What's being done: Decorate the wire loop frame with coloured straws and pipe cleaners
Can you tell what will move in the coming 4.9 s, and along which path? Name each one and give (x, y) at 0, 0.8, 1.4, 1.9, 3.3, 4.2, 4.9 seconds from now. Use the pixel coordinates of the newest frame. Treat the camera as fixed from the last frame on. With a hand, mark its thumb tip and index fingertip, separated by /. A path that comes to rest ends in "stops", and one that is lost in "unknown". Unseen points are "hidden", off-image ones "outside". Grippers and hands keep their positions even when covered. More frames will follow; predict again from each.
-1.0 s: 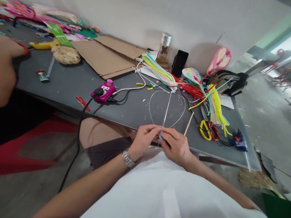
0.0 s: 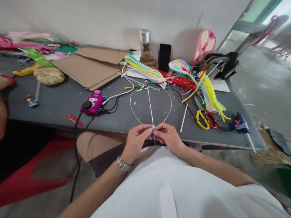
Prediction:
wire loop frame: (151, 108) (146, 108) (144, 108) (143, 109) (140, 109) (139, 110) (139, 108)
short light blue pipe cleaner: (153, 130) (153, 129) (155, 129) (155, 131) (154, 129) (151, 128) (145, 125)
left hand: (154, 128)/(154, 128) (155, 130)/(154, 128) (156, 131)/(155, 130) (153, 133)/(155, 133) (154, 135)/(154, 132) (151, 128)/(146, 126) (153, 126)/(141, 120)
right hand: (152, 131)/(157, 132) (154, 130)/(157, 130) (158, 133)/(159, 131) (158, 136)/(158, 134) (156, 133)/(158, 132) (153, 131)/(155, 131) (151, 130)/(153, 129)

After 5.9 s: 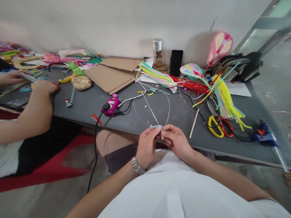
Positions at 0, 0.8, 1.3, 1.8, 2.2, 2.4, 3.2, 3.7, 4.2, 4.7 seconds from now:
wire loop frame: (152, 111) (156, 111) (157, 110) (158, 109) (160, 109) (161, 109) (163, 109) (164, 109) (169, 104) (173, 109)
left hand: (163, 127)/(163, 130) (164, 128)/(162, 130) (163, 128)/(160, 132) (163, 128)/(160, 132) (163, 129)/(161, 133) (164, 129)/(163, 133) (164, 131)/(162, 135) (163, 131)/(161, 135) (162, 133)/(161, 137) (162, 136)/(159, 141)
right hand: (161, 132)/(164, 133) (162, 131)/(165, 135) (162, 133)/(163, 136) (165, 134)/(163, 133) (165, 132)/(165, 135) (167, 129)/(166, 133) (166, 128)/(165, 133) (165, 127)/(165, 132) (158, 122)/(157, 122) (162, 128)/(151, 124)

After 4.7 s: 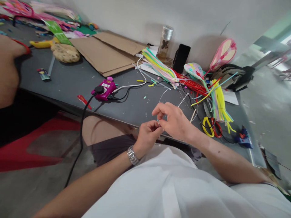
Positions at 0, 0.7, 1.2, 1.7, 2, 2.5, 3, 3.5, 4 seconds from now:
wire loop frame: (179, 104) (177, 106) (170, 104) (170, 103) (170, 102) (170, 102) (173, 104) stops
left hand: (163, 130)/(159, 134) (165, 130)/(159, 135) (166, 124)/(161, 128) (162, 123)/(159, 130) (161, 123)/(159, 130) (162, 122)/(158, 128) (164, 123)/(160, 129) stops
right hand: (164, 122)/(153, 117) (158, 122)/(155, 123) (168, 122)/(168, 126) (166, 120)/(165, 124) (164, 120)/(164, 124) (166, 126)/(162, 124) (166, 126)/(162, 127) (168, 125)/(165, 126) (167, 126)/(166, 129)

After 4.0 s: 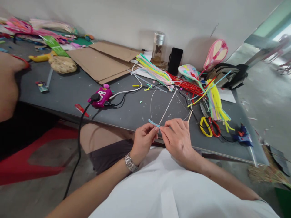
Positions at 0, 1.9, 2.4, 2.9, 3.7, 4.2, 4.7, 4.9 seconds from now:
wire loop frame: (169, 106) (170, 107) (166, 106) (161, 105) (163, 106) (167, 105) stops
blue hot glue gun: (244, 137) (244, 137) (247, 138) (258, 140) (182, 137) stops
right hand: (163, 129)/(161, 132) (224, 129)/(224, 126) (243, 138)/(239, 147) (262, 138)/(246, 141) (176, 144)/(174, 142) (174, 145)/(174, 145) (173, 145)/(174, 147) (173, 144)/(176, 147)

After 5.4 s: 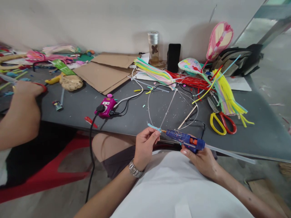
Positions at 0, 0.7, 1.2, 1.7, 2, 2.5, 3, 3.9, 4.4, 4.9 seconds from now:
wire loop frame: (170, 107) (170, 108) (161, 106) (154, 105) (152, 104) (154, 107) (137, 115) (138, 119) stops
short light blue pipe cleaner: (155, 128) (154, 127) (152, 125) (149, 123) (149, 123) (149, 124) (129, 134) (132, 137) stops
blue hot glue gun: (188, 140) (187, 141) (199, 140) (287, 127) (268, 132) (273, 134) hidden hidden hidden hidden
wooden stick: (187, 117) (187, 117) (187, 117) (187, 117) (187, 117) (187, 117) (191, 119) (157, 154) (158, 154) (159, 146)
left hand: (159, 131)/(158, 136) (159, 130)/(158, 136) (159, 128)/(156, 134) (156, 127)/(153, 131) (157, 126)/(152, 129) (156, 128)/(152, 131) (137, 136)/(136, 141) (138, 136)/(138, 142) stops
right hand: (181, 148)/(184, 149) (180, 149)/(183, 149) (187, 149)/(186, 147) (265, 122)/(265, 129) (274, 127)/(263, 133) (192, 122)/(190, 123) (182, 122)/(181, 119) (148, 146)/(140, 149) (147, 146)/(141, 147) (146, 142)/(139, 143)

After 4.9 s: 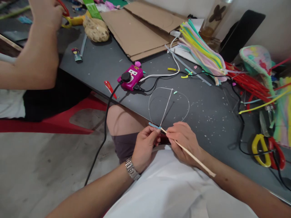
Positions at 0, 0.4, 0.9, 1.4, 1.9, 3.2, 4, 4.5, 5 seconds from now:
wire loop frame: (167, 108) (167, 108) (168, 108) (168, 109) (168, 109) (168, 109) (169, 110) (171, 109) (187, 108)
short light blue pipe cleaner: (155, 126) (155, 126) (156, 126) (156, 126) (156, 126) (156, 126) (157, 127) (158, 127) (166, 128)
wooden stick: (188, 152) (191, 143) (192, 140) (193, 140) (191, 140) (191, 140) (192, 145) (195, 149) (185, 149)
left hand: (163, 129)/(159, 134) (163, 129)/(159, 134) (164, 130)/(160, 134) (164, 129)/(160, 134) (164, 130)/(159, 135) (164, 130)/(160, 134) (163, 130)/(160, 135) (163, 130)/(160, 134) (173, 134)/(168, 139)
right hand: (172, 139)/(165, 139) (173, 135)/(168, 136) (174, 134)/(169, 136) (175, 134)/(170, 135) (174, 133)/(169, 135) (174, 134)/(169, 136) (174, 138)/(168, 139) (180, 136)/(172, 133) (174, 137)/(167, 139)

